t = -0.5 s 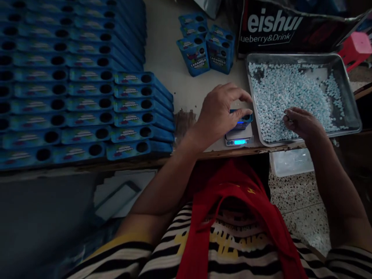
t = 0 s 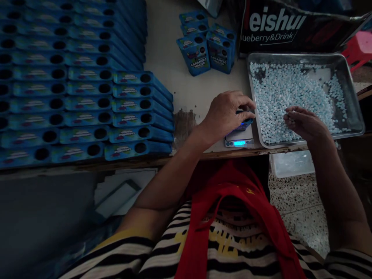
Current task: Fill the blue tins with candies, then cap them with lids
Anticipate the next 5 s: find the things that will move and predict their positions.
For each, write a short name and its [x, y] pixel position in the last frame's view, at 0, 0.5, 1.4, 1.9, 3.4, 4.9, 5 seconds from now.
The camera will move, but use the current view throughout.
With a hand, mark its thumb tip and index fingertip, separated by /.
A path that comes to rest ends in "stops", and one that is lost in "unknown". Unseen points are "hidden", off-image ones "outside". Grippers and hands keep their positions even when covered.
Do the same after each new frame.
blue candy tin: [245, 120] [254, 112] [272, 95] [267, 93] [242, 121] [244, 118] [254, 112]
left hand: [256, 114]/[254, 110] [277, 100]/[285, 87] [266, 96]/[273, 90] [269, 97]/[265, 85] [241, 128]/[226, 105] [247, 123]/[240, 111] [252, 116]/[252, 108]
right hand: [285, 111]/[288, 112] [286, 115]/[285, 111] [288, 90]/[279, 95] [280, 102]/[277, 98] [280, 122]/[283, 114] [273, 109]/[278, 106] [278, 98]/[275, 105]

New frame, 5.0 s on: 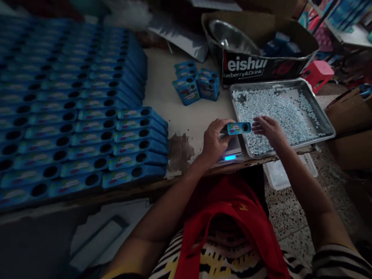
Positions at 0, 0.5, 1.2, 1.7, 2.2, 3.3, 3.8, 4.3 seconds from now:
blue candy tin: [237, 129] [252, 119] [144, 79] [141, 105] [133, 103] stops
blue candy tin: [187, 91] [187, 91] [189, 90] [197, 98] [231, 137] [226, 139] stops
left hand: [237, 132]/[235, 125] [242, 123]/[248, 115] [145, 82]/[144, 65] [146, 106]/[146, 93] [135, 122]/[141, 109] [168, 115]/[165, 104] [212, 149]/[204, 126] [231, 146]/[222, 129]
right hand: [256, 115]/[255, 120] [259, 118]/[260, 117] [197, 86]/[191, 82] [202, 94]/[204, 95] [233, 138]/[236, 133] [263, 133]/[262, 128] [273, 114]/[271, 120] [262, 111]/[270, 118]

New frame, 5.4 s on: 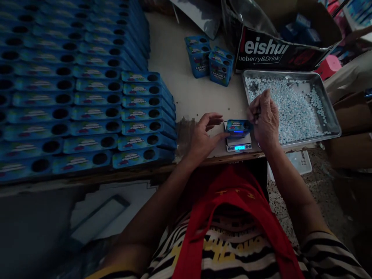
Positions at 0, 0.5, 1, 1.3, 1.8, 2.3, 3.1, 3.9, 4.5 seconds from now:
left hand: [232, 133]/[221, 118] [232, 135]/[222, 119] [216, 139]/[214, 131] [218, 133]/[218, 133] [214, 131]/[207, 133] [224, 130]/[214, 130] [241, 123]/[238, 120] [244, 123]/[246, 120] [218, 119]/[219, 117]
right hand: [259, 85]/[251, 107] [273, 82]/[260, 105] [291, 104]/[287, 112] [268, 121]/[268, 122] [262, 130]/[263, 128] [267, 132]/[272, 132] [264, 130]/[267, 128] [258, 124]/[256, 124] [252, 120]/[240, 124]

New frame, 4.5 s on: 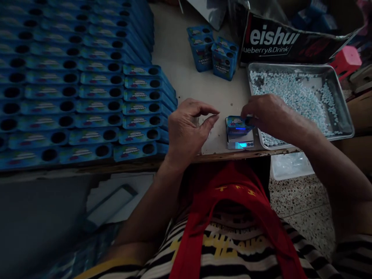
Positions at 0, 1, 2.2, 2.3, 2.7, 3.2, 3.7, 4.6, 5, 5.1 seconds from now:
blue candy tin: [240, 126] [240, 126] [239, 126] [240, 126] [240, 126] [240, 125] [243, 126] [155, 47] [147, 61] [145, 58]
blue candy tin: [224, 62] [224, 62] [224, 62] [224, 62] [224, 62] [224, 62] [224, 62] [224, 65] [237, 117] [241, 122]
left hand: [217, 115]/[219, 113] [215, 113]/[216, 110] [217, 130]/[214, 115] [218, 130]/[214, 115] [228, 129]/[222, 114] [236, 134]/[238, 111] [239, 133]/[244, 111] [162, 50]/[164, 30] [167, 66]/[159, 53] [167, 74]/[162, 58]
right hand: [254, 116]/[242, 121] [279, 112]/[282, 112] [246, 125]/[244, 119] [252, 117]/[250, 111] [268, 112]/[272, 108] [274, 115]/[275, 111] [275, 110]/[275, 106] [229, 66]/[229, 66] [245, 116]/[244, 119] [248, 125]/[246, 125]

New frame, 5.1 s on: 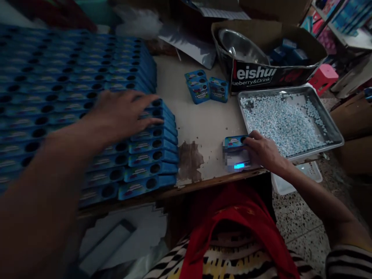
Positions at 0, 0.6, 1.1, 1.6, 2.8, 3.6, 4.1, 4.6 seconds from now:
blue candy tin: [235, 145] [236, 144] [236, 144] [235, 142] [166, 65] [152, 95] [151, 100] [151, 100]
blue candy tin: [219, 90] [219, 90] [219, 90] [219, 90] hidden [236, 144] stops
handful of pale blue candies: hidden hidden hidden hidden hidden hidden [288, 131] [276, 128]
left hand: [168, 115]/[162, 100] [208, 159]/[217, 149] [219, 152]/[216, 131] [233, 149]/[226, 135] [172, 72]/[166, 50] [162, 106]/[159, 85] [226, 157]/[227, 143] unknown
right hand: [243, 147]/[241, 146] [259, 120]/[259, 116] [272, 123]/[277, 127] [262, 128]/[265, 130] unknown

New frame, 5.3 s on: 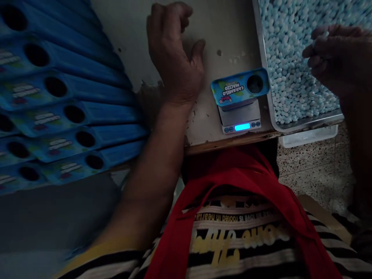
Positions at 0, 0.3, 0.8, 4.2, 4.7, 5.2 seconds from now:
blue candy tin: [239, 89] [239, 89] [235, 92] [240, 100] stops
handful of pale blue candies: [321, 43] [308, 49] hidden hidden hidden hidden
left hand: [203, 51]/[192, 16] [202, 52]/[193, 17] [242, 105]/[221, 68] unknown
right hand: [309, 45]/[316, 36] [304, 56]/[308, 43] [305, 9]/[310, 6] [356, 11]/[365, 19] unknown

